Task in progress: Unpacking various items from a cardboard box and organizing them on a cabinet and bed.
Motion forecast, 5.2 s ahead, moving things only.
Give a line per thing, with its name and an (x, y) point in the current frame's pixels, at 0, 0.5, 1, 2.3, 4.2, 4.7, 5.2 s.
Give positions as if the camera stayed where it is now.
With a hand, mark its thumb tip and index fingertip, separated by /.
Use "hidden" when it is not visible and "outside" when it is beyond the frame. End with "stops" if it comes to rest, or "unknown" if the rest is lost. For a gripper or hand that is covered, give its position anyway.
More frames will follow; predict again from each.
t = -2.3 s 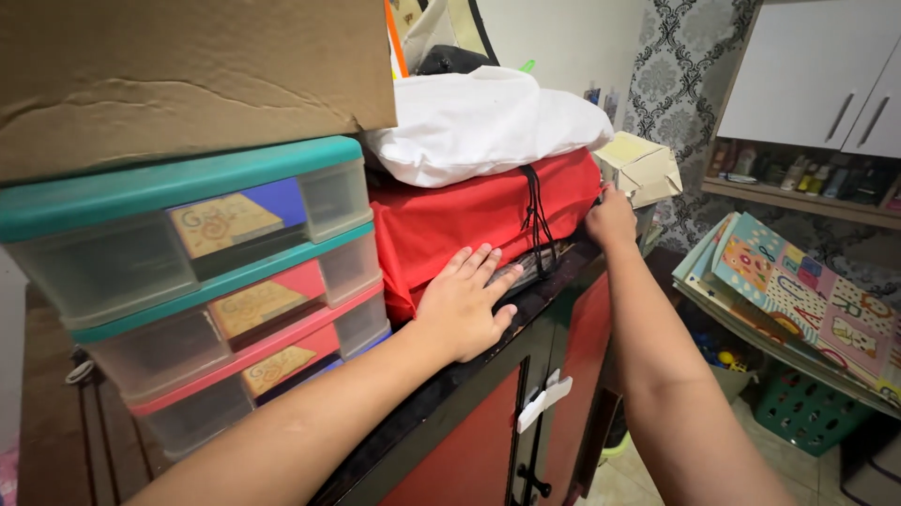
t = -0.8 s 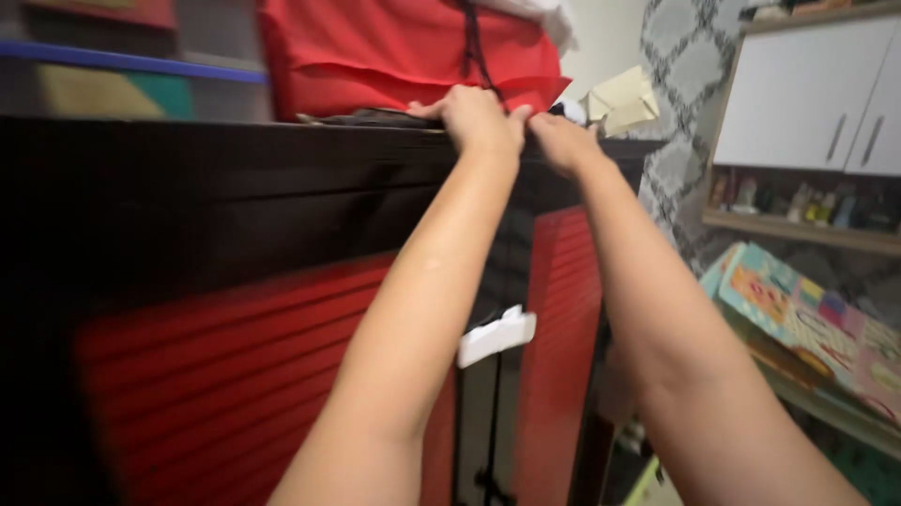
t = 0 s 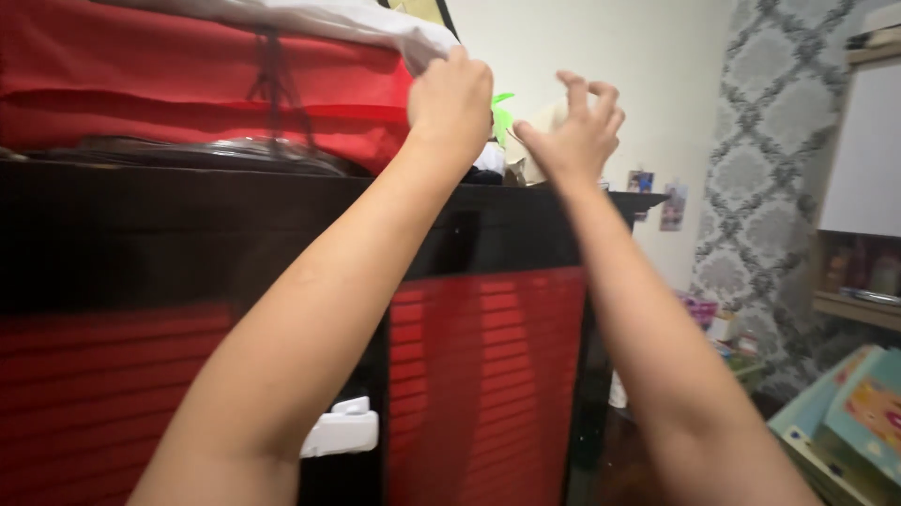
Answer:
small cream box: (552, 138) (584, 146) (594, 137) (553, 166) stops
maroon and plaid bag with beige straps: hidden (468, 120) (468, 120) (468, 122) (541, 79) (565, 106) (564, 116)
left hand: (475, 103)/(472, 89) (492, 161)/(469, 144) (480, 163)/(465, 150) (470, 117)/(464, 95) unknown
right hand: (517, 130)/(558, 72) (548, 155)/(592, 95) (619, 108)/(642, 106) (511, 143)/(538, 124) (566, 104)/(571, 100) (578, 118)/(581, 114) (577, 123)/(573, 115)

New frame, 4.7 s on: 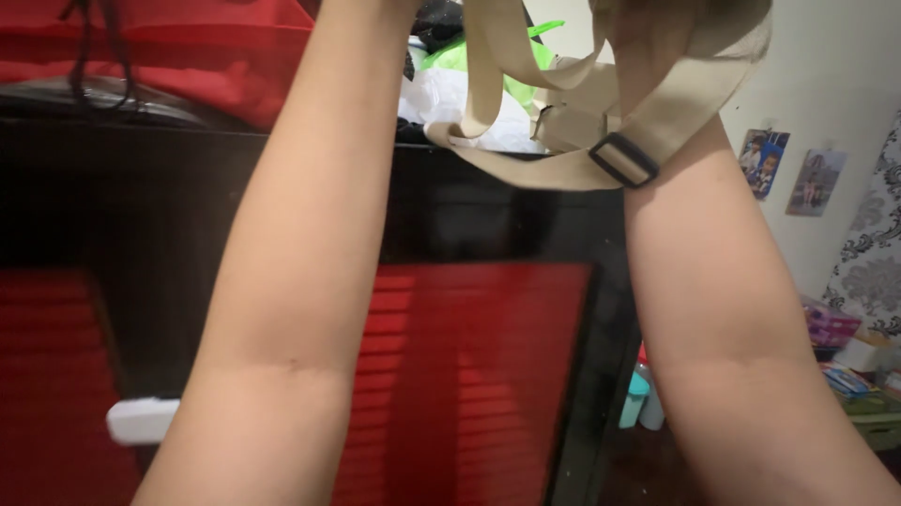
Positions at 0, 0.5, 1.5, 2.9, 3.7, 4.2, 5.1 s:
maroon and plaid bag with beige straps: (605, 14) (565, 19) hidden hidden hidden hidden hidden
right hand: (620, 31)/(630, 25) (572, 25)/(575, 15) unknown

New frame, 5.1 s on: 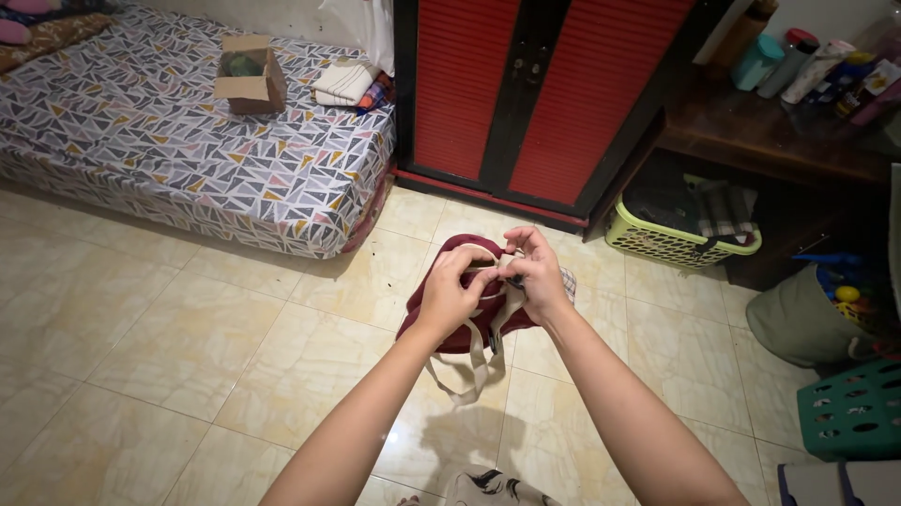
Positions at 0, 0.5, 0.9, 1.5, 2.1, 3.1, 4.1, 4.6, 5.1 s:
maroon and plaid bag with beige straps: (472, 298) (456, 256) (439, 226) (377, 139) (300, 142) (323, 30) outside outside outside
left hand: (495, 272)/(488, 259) (390, 287)/(393, 287) (366, 240)/(386, 249) (351, 133)/(358, 142) (287, 93)/(297, 96) (301, 6)/outside outside outside outside
right hand: (510, 267)/(509, 238) (534, 209)/(533, 182) (516, 175)/(512, 154) (366, 129)/(367, 120) (294, 90)/(297, 90) (335, 9)/(339, 15) outside outside outside

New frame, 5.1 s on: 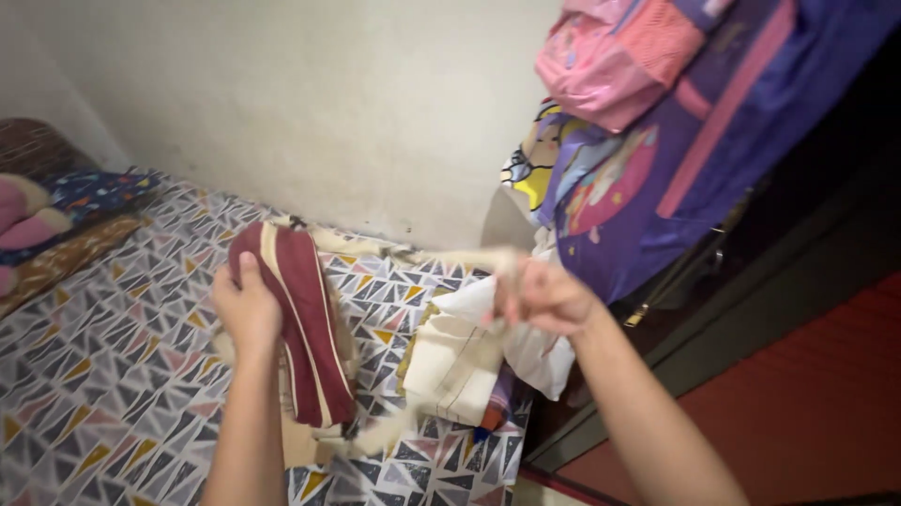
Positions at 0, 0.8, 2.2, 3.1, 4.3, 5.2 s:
maroon and plaid bag with beige straps: (298, 326) (527, 271) (583, 241) (585, 260) (596, 235) hidden
open cardboard box with green item inside: (289, 429) (289, 429) (289, 429) (289, 429) (289, 429) (289, 376)
left hand: (244, 255)/(253, 255) (473, 193)/(465, 203) (560, 165)/(540, 130) (563, 207)/(527, 165) (329, 320)/(285, 297) outside
right hand: (512, 298)/(485, 277) outside outside outside (371, 287)/(352, 262) (327, 425)/(315, 410)

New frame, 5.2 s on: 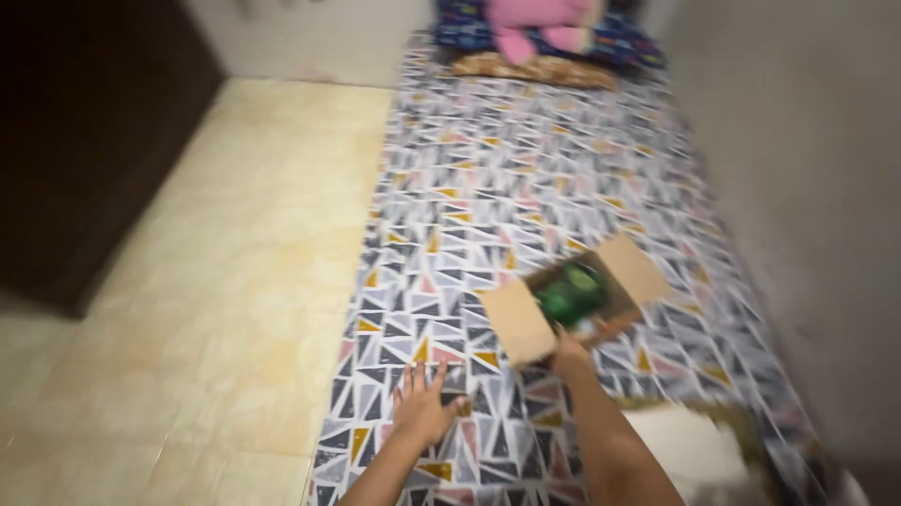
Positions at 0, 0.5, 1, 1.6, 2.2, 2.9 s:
open cardboard box with green item inside: (574, 299) (541, 301) (286, 408) outside outside outside
left hand: (463, 401)/(442, 358) (414, 422)/(387, 395) (245, 493)/(217, 499) outside outside unknown
right hand: (546, 354)/(551, 336) (523, 341)/(523, 335) (349, 439)/(354, 424) outside outside outside

